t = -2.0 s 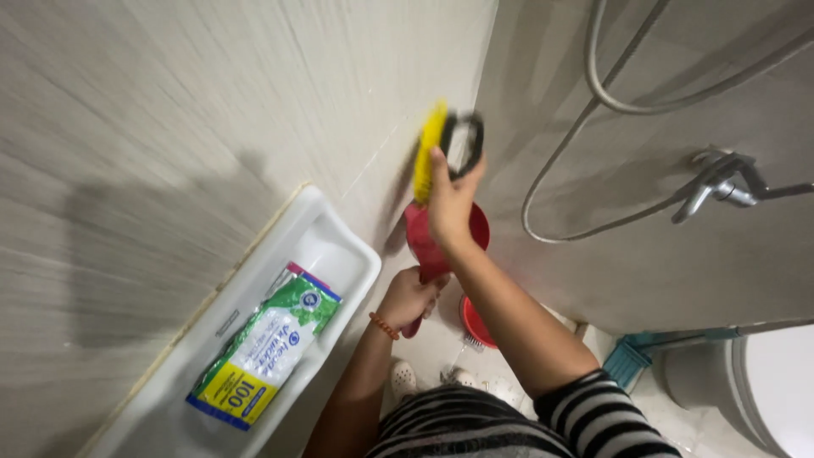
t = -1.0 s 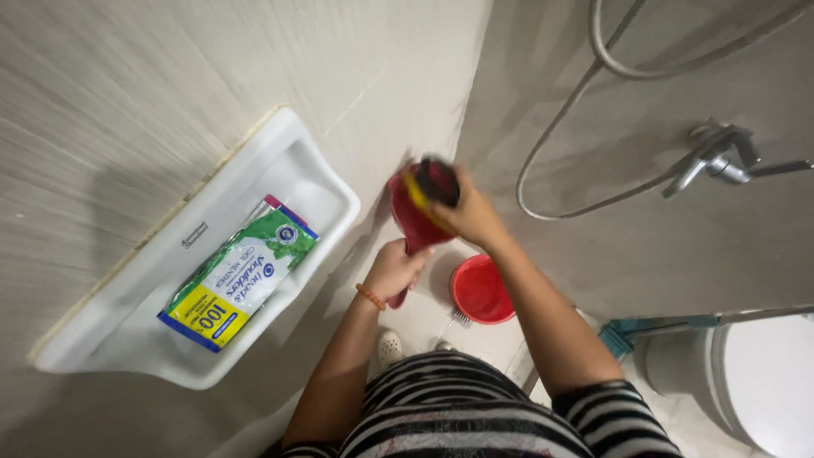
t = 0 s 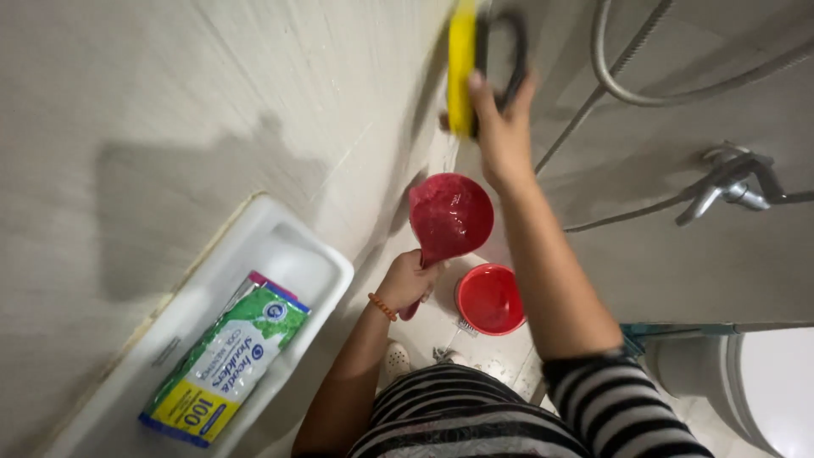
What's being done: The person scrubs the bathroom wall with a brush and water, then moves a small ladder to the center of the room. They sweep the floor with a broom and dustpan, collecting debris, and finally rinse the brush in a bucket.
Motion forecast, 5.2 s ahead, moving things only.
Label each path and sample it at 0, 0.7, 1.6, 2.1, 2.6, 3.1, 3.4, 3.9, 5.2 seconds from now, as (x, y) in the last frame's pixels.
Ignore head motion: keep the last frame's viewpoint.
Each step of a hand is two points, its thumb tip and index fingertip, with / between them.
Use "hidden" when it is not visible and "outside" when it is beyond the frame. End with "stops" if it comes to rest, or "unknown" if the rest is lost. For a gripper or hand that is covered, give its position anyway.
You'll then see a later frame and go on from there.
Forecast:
yellow scrub brush with black handle: (480, 66) (480, 61) (447, 278) (436, 314) (365, 352) (341, 329) (347, 394) (407, 421) (609, 390)
dark red plastic water dipper: (449, 220) (438, 227) (457, 289) (448, 326) (362, 391) (321, 419) (328, 413) (429, 407) (615, 393)
left hand: (445, 262)/(441, 273) (438, 269)/(432, 281) (452, 323)/(448, 343) (438, 365)/(439, 378) (357, 432)/(365, 441) outside (330, 454)/outside outside (591, 425)/(581, 445)
right hand: (473, 81)/(516, 56) (463, 78)/(524, 57) (439, 295)/(458, 258) (442, 330)/(448, 305) (365, 349)/(369, 342) (341, 336)/(344, 330) (336, 402)/(346, 383) (404, 445)/(412, 420) (591, 419)/(591, 410)

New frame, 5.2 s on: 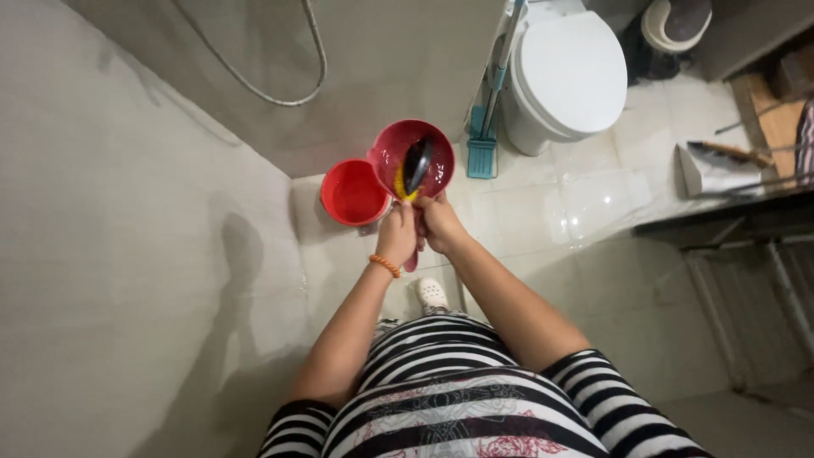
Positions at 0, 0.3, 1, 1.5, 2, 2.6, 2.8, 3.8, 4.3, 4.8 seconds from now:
yellow scrub brush with black handle: (413, 168) (414, 186) (401, 206) (375, 198) (317, 203) (247, 215) (191, 197) (309, 279) (320, 287) (350, 325)
dark red plastic water dipper: (412, 165) (412, 183) (401, 201) (369, 203) (384, 217) (256, 177) (228, 143) (361, 229) (346, 253) (340, 289)
left hand: (406, 200)/(417, 222) (387, 199)/(376, 211) (391, 210)/(380, 210) (383, 211)/(360, 200) (331, 213)/(319, 214) (258, 212)/(251, 215) (208, 196)/(206, 201) (314, 275)/(314, 278) (311, 273)/(333, 289) (340, 306)/(347, 320)
right hand: (418, 200)/(416, 194) (418, 215)/(422, 198) (411, 233)/(411, 218) (388, 237)/(388, 213) (405, 238)/(399, 227) (282, 178)/(256, 161) (267, 160)/(259, 136) (389, 243)/(380, 233) (378, 271)/(369, 250) (369, 309)/(376, 274)

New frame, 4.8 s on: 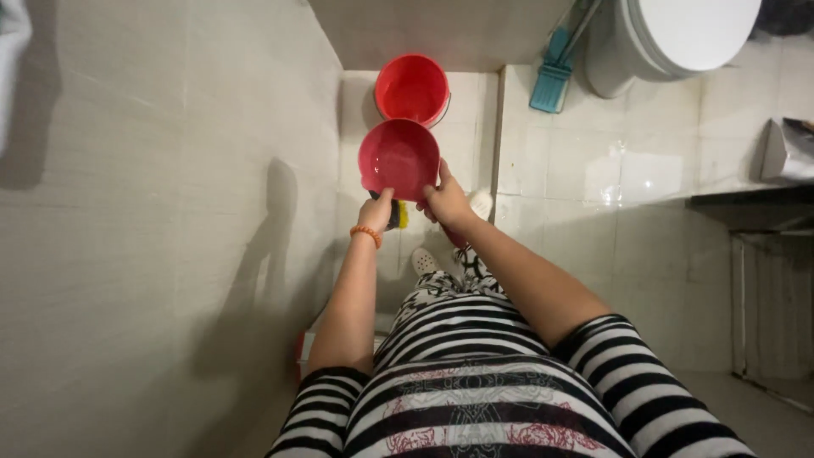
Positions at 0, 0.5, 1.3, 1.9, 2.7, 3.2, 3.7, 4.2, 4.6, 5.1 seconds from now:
yellow scrub brush with black handle: (394, 211) (396, 208) (461, 191) (515, 201) (511, 254) (495, 323) (468, 390) (481, 341) (492, 310) (492, 310)
dark red plastic water dipper: (401, 162) (397, 157) (461, 135) (512, 159) (507, 227) (533, 268) (391, 382) (473, 308) (491, 278) (508, 257)
left hand: (390, 187)/(391, 207) (387, 183)/(394, 197) (445, 174)/(452, 185) (495, 190)/(505, 202) (497, 246)/(511, 254) (499, 319)/(499, 320) (474, 390)/(473, 385) (484, 341)/(480, 341) (497, 304)/(490, 305) (497, 306)/(495, 311)
right hand: (427, 187)/(439, 155) (426, 184)/(431, 154) (501, 148)/(485, 120) (557, 167)/(535, 140) (561, 230)/(559, 225) (563, 268)/(570, 265) (436, 359)/(433, 358) (503, 303)/(504, 296) (520, 275)/(523, 271) (503, 247)/(510, 246)

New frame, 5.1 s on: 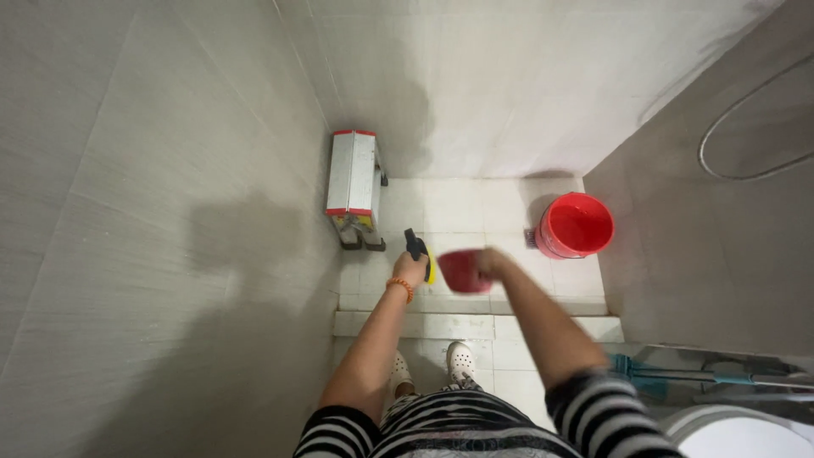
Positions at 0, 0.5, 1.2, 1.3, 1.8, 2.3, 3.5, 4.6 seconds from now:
yellow scrub brush with black handle: (420, 253) (413, 250) (426, 273) (421, 272) (368, 275) (397, 279) (572, 285) (551, 253)
dark red plastic water dipper: (464, 270) (481, 135) (481, 276) (479, 289) (398, 192) (452, 262) (592, 280) (559, 253)
left hand: (426, 254)/(417, 259) (419, 251)/(414, 256) (428, 274)/(421, 279) (423, 273)/(416, 278) (366, 276)/(361, 283) (399, 281)/(394, 285) (546, 283)/(557, 265) (524, 284)/(523, 254)
right hand: (473, 264)/(475, 271) (484, 156)/(481, 167) (486, 287)/(486, 292) (483, 293)/(479, 291) (406, 225)/(411, 225) (454, 299)/(459, 292) (604, 334)/(609, 322) (562, 273)/(559, 269)

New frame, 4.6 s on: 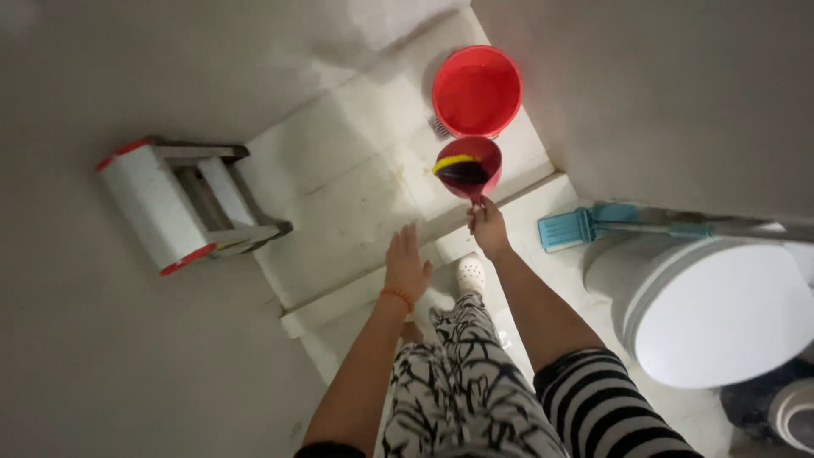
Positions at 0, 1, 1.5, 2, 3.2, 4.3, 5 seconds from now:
yellow scrub brush with black handle: (460, 169) (467, 89) stops
dark red plastic water dipper: (469, 167) (483, 107) stops
small aluminium step ladder with red trim: (159, 206) (159, 206) (159, 206) (159, 206) (156, 210) (276, 233) (300, 243)
left hand: (427, 260)/(411, 223) (425, 239)/(402, 210) (347, 309)/(318, 288) (247, 354)/(212, 334) (213, 270)/(189, 267) (283, 294)/(273, 290) (296, 269)/(303, 268)
right hand: (475, 205)/(473, 197) (437, 218)/(433, 202) (360, 289)/(352, 282) (268, 332)/(262, 323) (212, 229)/(238, 225) (331, 252)/(340, 250) (337, 251)/(341, 244)

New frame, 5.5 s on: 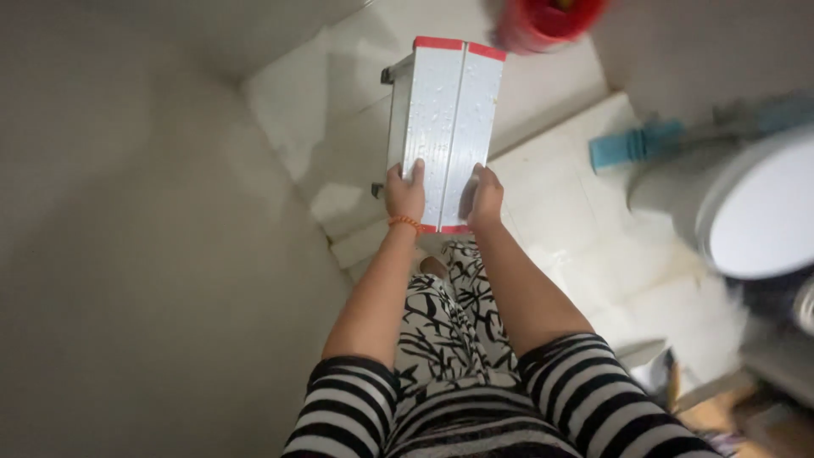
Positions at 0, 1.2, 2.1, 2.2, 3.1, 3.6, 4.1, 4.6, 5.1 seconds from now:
small aluminium step ladder with red trim: (450, 135) outside outside outside outside outside outside outside outside
left hand: (423, 162)/(410, 165) (755, 249)/(720, 248) outside outside outside outside outside outside outside
right hand: (480, 166)/(470, 164) (795, 327)/(771, 312) outside outside outside outside outside outside outside

